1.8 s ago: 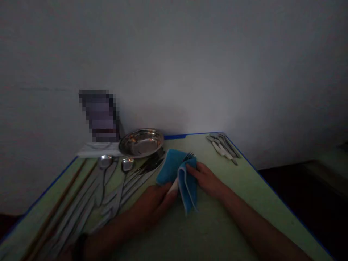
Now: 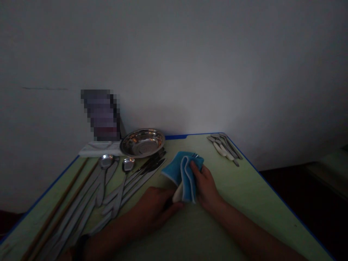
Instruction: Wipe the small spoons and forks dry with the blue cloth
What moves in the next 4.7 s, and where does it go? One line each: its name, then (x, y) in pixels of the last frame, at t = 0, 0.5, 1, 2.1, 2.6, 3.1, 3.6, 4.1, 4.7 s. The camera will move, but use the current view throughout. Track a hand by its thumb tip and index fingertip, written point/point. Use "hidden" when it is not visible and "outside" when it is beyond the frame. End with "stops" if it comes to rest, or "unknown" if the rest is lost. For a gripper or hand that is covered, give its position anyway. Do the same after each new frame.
blue cloth: (184, 173) (191, 173) (184, 206) (187, 206) (201, 190) (188, 207) (190, 207) (199, 193) (192, 206)
small white-handled fork: (183, 183) (193, 170) hidden (183, 186) (181, 176) (181, 184) (182, 184) (179, 177) (184, 185)
left hand: (182, 206)/(178, 210) (175, 190)/(169, 205) (175, 188)/(172, 199) (172, 188)/(173, 196) (165, 175)/(164, 190) (172, 185)/(172, 193) (172, 184)/(172, 194) (164, 174)/(162, 191) (168, 178)/(171, 191)
right hand: (193, 163)/(188, 162) (195, 159)/(190, 161) (178, 194)/(180, 192) (180, 195)/(186, 192) (198, 175)/(197, 178) (182, 195)/(188, 192) (182, 195)/(188, 191) (197, 181)/(195, 182) (186, 193)/(192, 193)

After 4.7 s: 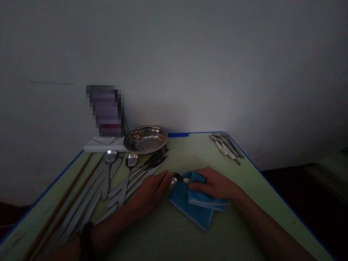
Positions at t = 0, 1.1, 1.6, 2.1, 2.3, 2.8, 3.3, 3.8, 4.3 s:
left hand: (172, 173)/(174, 186) (167, 176)/(172, 186) (166, 178)/(170, 187) (166, 177)/(168, 189) (166, 177)/(170, 188) (167, 178)/(171, 188) (167, 179)/(170, 189) (168, 179)/(173, 186) (170, 182)/(175, 186)

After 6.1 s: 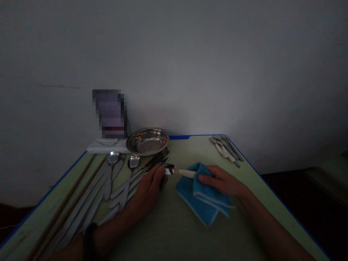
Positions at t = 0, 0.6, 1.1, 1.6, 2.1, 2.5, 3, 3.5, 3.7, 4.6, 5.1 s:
blue cloth: (204, 194) (188, 205) (194, 188) (192, 160) (189, 167) (197, 160) (191, 165) (194, 162) (193, 161) (187, 168) (198, 160)
small white-handled fork: (183, 173) (175, 177) (163, 166) (176, 170) (182, 184) (191, 174) (185, 179) (188, 173) (184, 169) (184, 183) (188, 176)
left hand: (164, 167)/(164, 182) (169, 167)/(173, 174) (167, 167)/(170, 170) (175, 175)/(179, 186) (184, 189)/(187, 197) (184, 189)/(183, 199) (184, 189)/(184, 198) (181, 182)/(180, 193) (176, 175)/(176, 188) (184, 191)/(181, 201) (181, 186)/(177, 201)
right hand: (200, 179)/(203, 185) (185, 188)/(188, 195) (196, 168)/(195, 179) (207, 155)/(198, 155) (191, 169)/(189, 170) (202, 159)/(197, 163) (192, 167)/(188, 167) (200, 160)/(194, 161) (201, 159)/(193, 157) (194, 163)/(189, 164) (197, 163)/(196, 157)

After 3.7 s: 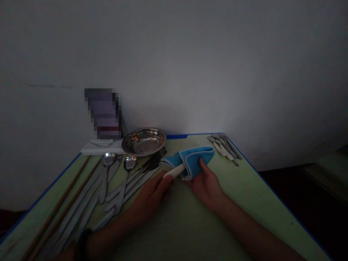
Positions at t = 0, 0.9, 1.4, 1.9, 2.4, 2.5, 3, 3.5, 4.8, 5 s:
blue cloth: (190, 161) (184, 168) (195, 160) (195, 160) (193, 161) (194, 162) (196, 160) (199, 154) (201, 158) (203, 158)
small white-handled fork: (181, 169) (180, 183) (185, 176) (185, 178) (184, 178) (183, 177) (185, 175) (180, 166) (180, 170) (181, 171)
left hand: (172, 175)/(172, 188) (181, 192)/(177, 201) (177, 187)/(174, 202) (179, 186)/(173, 206) (179, 186)/(177, 200) (179, 185)/(174, 202) (179, 183)/(175, 201) (174, 175)/(171, 195) (179, 184)/(178, 191) (180, 185)/(178, 193)
right hand: (198, 158)/(190, 156) (191, 163)/(186, 164) (194, 162)/(193, 156) (202, 157)/(201, 171) (191, 166)/(188, 161) (193, 163)/(189, 161) (200, 155)/(196, 154) (202, 155)/(200, 151) (201, 156)/(201, 153) (201, 156)/(201, 154)

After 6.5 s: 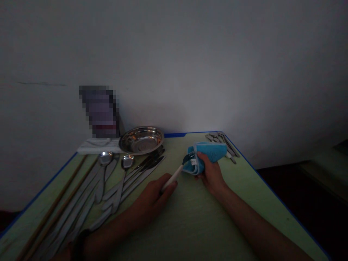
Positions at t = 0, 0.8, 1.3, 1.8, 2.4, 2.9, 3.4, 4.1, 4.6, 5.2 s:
blue cloth: (202, 155) (204, 155) (202, 157) (203, 157) (203, 157) (201, 157) (204, 155) (189, 160) (188, 160) (185, 168)
small white-handled fork: (179, 170) (180, 170) (179, 170) (180, 170) (180, 171) (180, 171) (179, 170) (169, 159) (179, 166) (181, 174)
left hand: (177, 183)/(176, 192) (177, 184)/(176, 191) (177, 184)/(176, 191) (177, 185)/(176, 191) (177, 184)/(176, 192) (178, 184)/(177, 192) (177, 183)/(177, 191) (166, 171)/(167, 185) (173, 178)/(172, 192) (177, 184)/(180, 194)
right hand: (199, 153)/(199, 156) (202, 154)/(203, 155) (202, 154)/(203, 155) (201, 154)/(203, 157) (199, 157)/(200, 160) (204, 153)/(201, 155) (204, 155)/(203, 153) (199, 158)/(193, 155) (197, 154)/(192, 152) (192, 158)/(191, 169)

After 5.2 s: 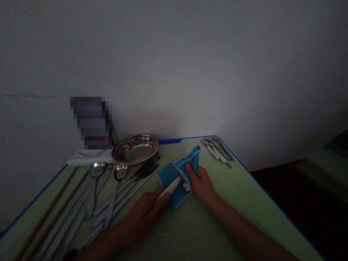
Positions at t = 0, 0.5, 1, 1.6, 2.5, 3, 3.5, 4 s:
blue cloth: (179, 177) (181, 168) (187, 166) (181, 173) (181, 174) (180, 169) (187, 166) (191, 172)
small white-handled fork: (175, 183) (172, 176) (167, 172) (170, 171) (166, 174) (167, 180) (165, 176) (170, 182)
left hand: (171, 195)/(174, 205) (163, 189)/(162, 208) (162, 186)/(164, 167) (160, 184)/(167, 171) (155, 182)/(160, 173) (163, 189)/(162, 181) (163, 187)/(165, 184) (168, 190)/(169, 190)
right hand: (186, 166)/(186, 177) (198, 160)/(191, 159) (203, 158)/(192, 156) (195, 161)/(181, 157) (195, 161)/(183, 157) (195, 161)/(185, 160) (199, 161)/(192, 157) (195, 165)/(187, 167)

